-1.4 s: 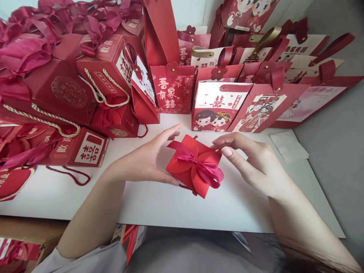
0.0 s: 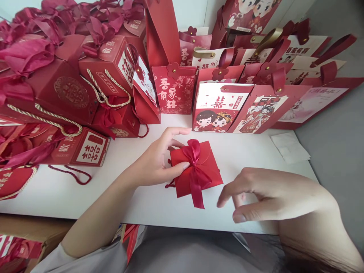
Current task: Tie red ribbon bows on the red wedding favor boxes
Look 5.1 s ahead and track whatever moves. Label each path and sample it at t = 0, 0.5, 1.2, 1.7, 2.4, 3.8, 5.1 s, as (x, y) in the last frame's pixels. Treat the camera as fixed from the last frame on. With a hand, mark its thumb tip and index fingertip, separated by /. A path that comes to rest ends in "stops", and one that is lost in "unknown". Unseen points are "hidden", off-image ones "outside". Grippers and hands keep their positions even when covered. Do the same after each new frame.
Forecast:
left hand: (186, 164)/(192, 135) (187, 163)/(185, 159) (184, 165)/(186, 164) (184, 165)/(186, 164) (184, 167)/(187, 166) (186, 156)/(170, 168) (183, 162)/(170, 172)
right hand: (230, 218)/(222, 214) (211, 174)/(214, 179) (212, 173)/(221, 182) (220, 177)/(231, 184) (228, 178)/(227, 185) (204, 165)/(213, 178) (206, 165)/(213, 176)

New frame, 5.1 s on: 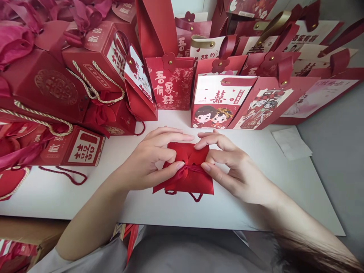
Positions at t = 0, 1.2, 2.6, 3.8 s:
left hand: (181, 163)/(166, 173) (184, 149)/(177, 166) (180, 159)/(172, 169) (170, 154)/(169, 157)
right hand: (204, 165)/(212, 177) (219, 152)/(206, 141) (178, 211)/(175, 187) (224, 155)/(219, 154)

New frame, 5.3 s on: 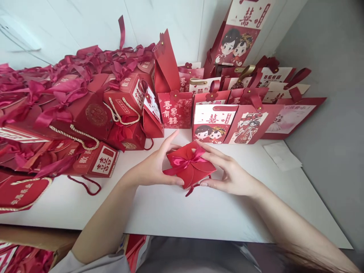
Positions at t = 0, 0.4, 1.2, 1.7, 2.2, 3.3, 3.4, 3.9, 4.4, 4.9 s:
red favor box with ribbon bow and gold round emblem: (190, 165) (193, 165) (197, 147) (199, 147) (197, 148) (186, 138) (186, 139) (192, 140) (199, 133) (188, 134)
left hand: (184, 186)/(178, 130) (174, 155)/(183, 141) (178, 154)/(173, 168) (182, 174)/(173, 172) (188, 174)/(180, 136) (173, 149)/(177, 138) (172, 148)/(177, 136) (170, 159)/(178, 132) (176, 155)/(172, 131) (177, 148)/(174, 128)
right hand: (202, 184)/(194, 154) (209, 190)/(205, 136) (200, 170)/(226, 123) (204, 169)/(226, 121) (224, 158)/(217, 129) (208, 158)/(203, 133) (209, 158)/(204, 132) (210, 161)/(200, 138) (217, 161)/(222, 127) (202, 172)/(216, 136)

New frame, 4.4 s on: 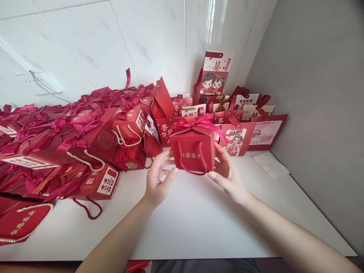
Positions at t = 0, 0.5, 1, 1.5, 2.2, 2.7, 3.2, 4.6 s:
red favor box with ribbon bow and gold round emblem: (193, 149) (184, 151) (182, 151) (186, 154) (193, 152) (176, 151) (171, 146) (179, 158)
left hand: (175, 170)/(170, 149) (175, 163)/(173, 147) (168, 162)/(168, 146) (169, 162)/(173, 150) (192, 181)/(181, 153) (159, 155)/(170, 149) (148, 151)/(176, 151) (156, 156)/(174, 156)
right hand: (209, 171)/(211, 143) (199, 184)/(206, 151) (197, 179)/(199, 152) (203, 177)/(196, 154) (196, 183)/(217, 148) (197, 181)/(197, 154) (197, 185)/(195, 157) (197, 184)/(203, 152)

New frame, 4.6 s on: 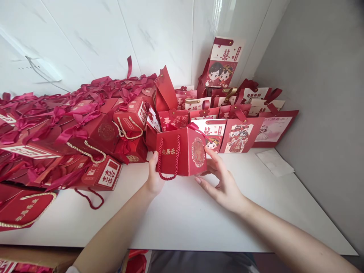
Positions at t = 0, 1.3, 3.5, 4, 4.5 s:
red favor box with ribbon bow and gold round emblem: (181, 152) (185, 151) (177, 145) stops
left hand: (157, 149)/(176, 150) (162, 149)/(185, 157) (154, 145)/(175, 149) stops

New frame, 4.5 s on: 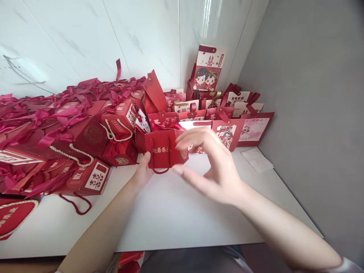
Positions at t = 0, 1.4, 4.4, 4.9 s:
red favor box with ribbon bow and gold round emblem: (165, 149) (166, 163) hidden hidden
left hand: (150, 152)/(165, 150) (145, 142)/(148, 140) unknown
right hand: (176, 176)/(179, 156) (197, 165)/(196, 176) (193, 168)/(199, 176) (191, 168)/(196, 177)

